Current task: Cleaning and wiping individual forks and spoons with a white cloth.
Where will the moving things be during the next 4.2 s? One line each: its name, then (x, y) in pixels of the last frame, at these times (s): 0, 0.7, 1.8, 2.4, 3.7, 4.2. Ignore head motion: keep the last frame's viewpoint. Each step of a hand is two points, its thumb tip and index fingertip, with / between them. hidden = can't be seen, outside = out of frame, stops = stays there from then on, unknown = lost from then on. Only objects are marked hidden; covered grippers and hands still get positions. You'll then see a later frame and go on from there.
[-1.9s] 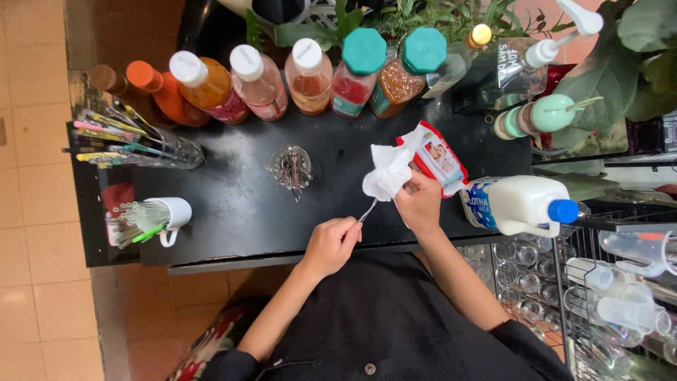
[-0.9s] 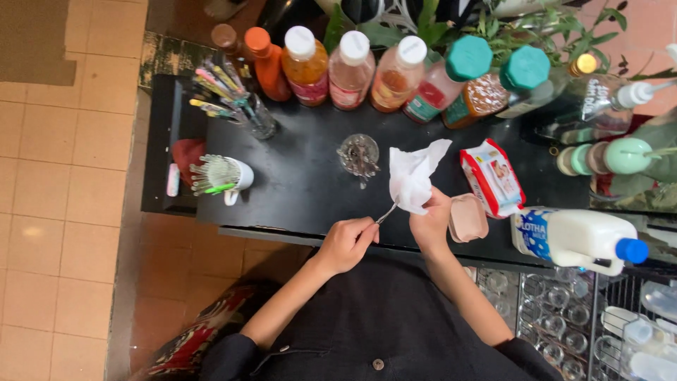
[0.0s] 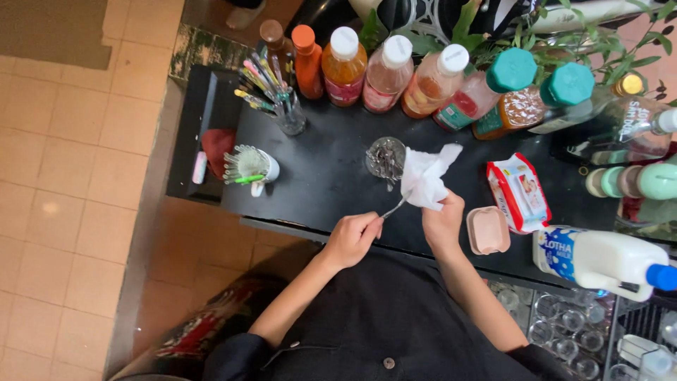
white cloth wipe: (426, 176) (455, 184) (439, 174) (460, 207) (394, 197) (408, 174)
small ornate metal fork: (394, 210) (425, 214) (334, 194) (341, 147) stops
plain metal fork: hidden hidden hidden hidden (394, 204) (376, 214)
left hand: (381, 221)/(376, 235) (414, 227)/(408, 238) (327, 211)/(325, 224) (378, 175)/(369, 170) (363, 218)/(367, 214) (367, 223)/(368, 219)
right hand: (421, 191)/(417, 186) (444, 197)/(443, 189) (429, 184)/(431, 178) (453, 221)/(453, 211) (393, 209)/(386, 204) (399, 190)/(396, 183)

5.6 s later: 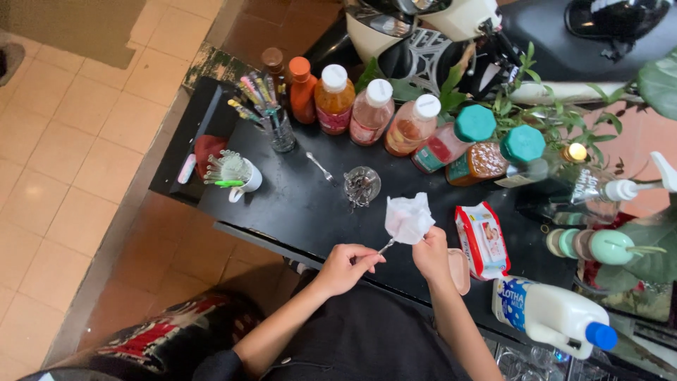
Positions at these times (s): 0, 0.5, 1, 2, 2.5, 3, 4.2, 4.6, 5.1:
white cloth wipe: (408, 218) (364, 202) (372, 197) (418, 217) (370, 214) (366, 206) (450, 238) (388, 234) (358, 208)
plain metal fork: (387, 247) (338, 228) (324, 221) (381, 238) (347, 232) (322, 226) (418, 255) (384, 234) (331, 221)
left hand: (377, 258)/(382, 260) (331, 239)/(336, 239) (311, 233)/(317, 231) (371, 252)/(373, 252) (342, 238)/(344, 235) (310, 236)/(314, 231) (404, 268)/(405, 263) (367, 249)/(375, 253) (324, 234)/(327, 232)
right hand: (406, 227)/(402, 222) (361, 212)/(357, 208) (361, 206)/(361, 195) (409, 225)/(409, 217) (365, 227)/(362, 222) (349, 211)/(350, 205) (440, 244)/(439, 236) (382, 243)/(379, 235) (347, 219)/(345, 212)

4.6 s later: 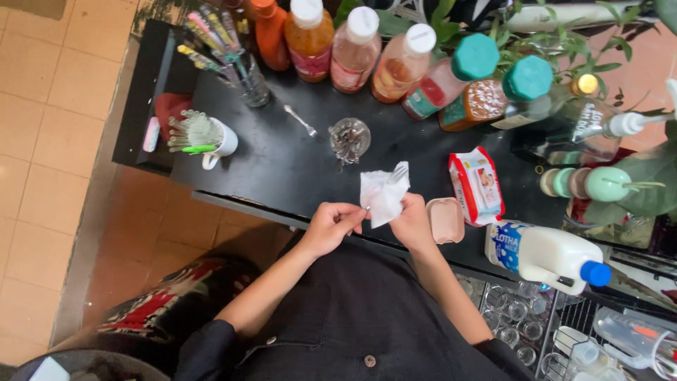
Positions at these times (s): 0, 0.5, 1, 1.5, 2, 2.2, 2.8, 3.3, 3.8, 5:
white cloth wipe: (383, 195) (349, 169) (365, 167) (405, 181) (423, 195) (421, 189) (383, 184) (380, 178) (394, 173) (415, 210)
plain metal fork: (379, 196) (320, 187) (318, 185) (358, 197) (383, 217) (391, 214) (364, 202) (337, 199) (293, 172) (289, 155)
left hand: (362, 213)/(371, 216) (314, 201)/(316, 199) (308, 197)/(305, 195) (346, 207)/(345, 204) (374, 220)/(383, 236) (384, 220)/(389, 220) (358, 206)/(363, 209) (327, 204)/(329, 204) (287, 187)/(294, 188) (354, 159)/(345, 159)
right hand: (377, 205)/(373, 197) (337, 183)/(335, 175) (352, 172)/(357, 153) (396, 184)/(401, 166) (415, 201)/(414, 179) (410, 195)/(403, 188) (369, 200)/(364, 195) (362, 177)/(370, 165) (384, 177)/(385, 170) (422, 222)/(422, 210)

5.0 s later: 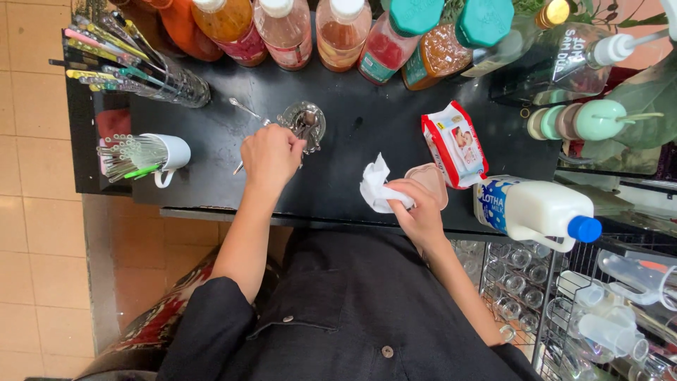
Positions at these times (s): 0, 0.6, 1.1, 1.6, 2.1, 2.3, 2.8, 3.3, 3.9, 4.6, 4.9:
white cloth wipe: (381, 188) (329, 158) (282, 168) (323, 170) (363, 157) (371, 162) (362, 173) (304, 166) (299, 165) (387, 159) (396, 168)
small metal spoon: hidden (310, 159) (271, 184) (282, 191) (324, 193) (348, 198) (337, 208) (273, 193) (263, 187) (353, 184) (372, 197)
left hand: (305, 144)/(296, 145) (283, 179)/(283, 181) (262, 198)/(269, 198) (267, 197)/(285, 202) (320, 203)/(320, 201) (344, 210)/(349, 207) (334, 218)/(338, 217) (264, 206)/(272, 205) (251, 201)/(258, 197) (341, 201)/(346, 199) (366, 206)/(371, 203)
right hand: (390, 199)/(388, 188) (337, 173)/(329, 163) (282, 168)/(271, 163) (314, 172)/(314, 158) (370, 164)/(363, 153) (380, 165)/(373, 160) (368, 171)/(360, 162) (305, 166)/(302, 160) (304, 162)/(295, 156) (405, 155)/(398, 140) (393, 173)/(393, 163)

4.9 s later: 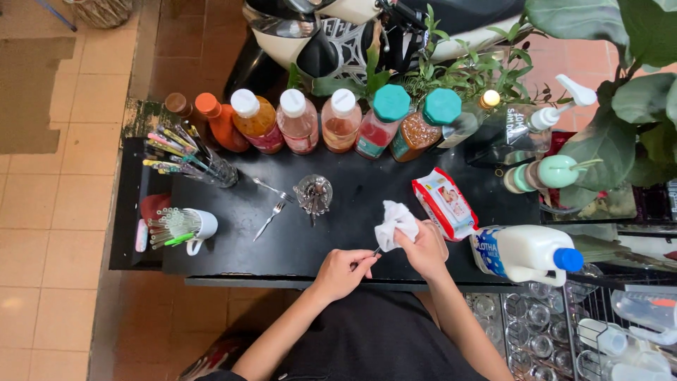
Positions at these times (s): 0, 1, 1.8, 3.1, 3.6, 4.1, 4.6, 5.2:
white cloth wipe: (396, 224) (316, 220) (341, 220) (318, 225) (323, 237) (376, 233) (371, 235) (316, 226)
small metal spoon: (378, 250) (307, 243) (331, 244) (315, 247) (309, 252) (355, 256) (358, 242) (306, 244)
left hand: (373, 258)/(377, 256) (285, 254)/(291, 251) (308, 257)/(316, 254) (289, 258)/(303, 262) (293, 259)/(294, 255) (342, 264)/(344, 269) (327, 254)/(337, 264) (285, 260)/(285, 260)
right hand: (393, 229)/(393, 221) (314, 223)/(308, 213) (338, 226)/(335, 214) (321, 230)/(309, 219) (321, 241)/(315, 232) (369, 234)/(369, 224) (361, 236)/(359, 223) (315, 226)/(308, 218)

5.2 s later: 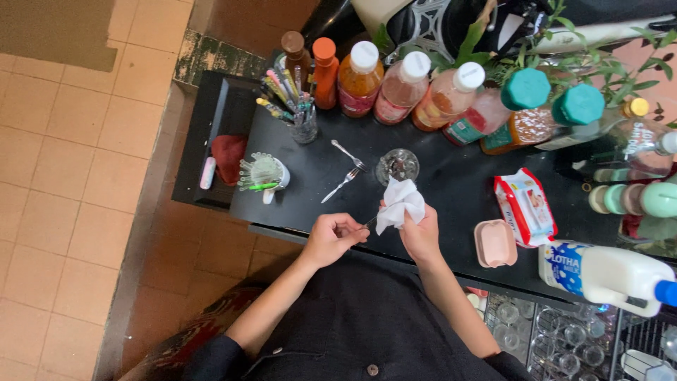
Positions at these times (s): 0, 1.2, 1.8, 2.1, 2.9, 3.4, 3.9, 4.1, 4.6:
white cloth wipe: (400, 204) (443, 217) (431, 200) (428, 217) (453, 233) (435, 192) (402, 202) (397, 200) (424, 226)
small metal spoon: (371, 220) (408, 237) (320, 207) (326, 189) stops
long metal spoon: hidden hidden hidden hidden (390, 175) (408, 211) (379, 223) (375, 220) (401, 232)
left hand: (365, 232)/(363, 232) (408, 246)/(404, 245) (314, 218)/(311, 222) (325, 208)/(319, 192) (385, 183)/(376, 193) (392, 229)/(391, 238) (368, 237)/(358, 243) (363, 231)/(363, 238) (385, 237)/(384, 245)
right hand: (400, 205)/(392, 195) (441, 219)/(440, 210) (428, 199)/(425, 192) (426, 216)/(424, 209) (451, 234)/(448, 227) (433, 199)/(428, 185) (400, 199)/(396, 196) (397, 196)/(385, 195) (431, 212)/(423, 223)

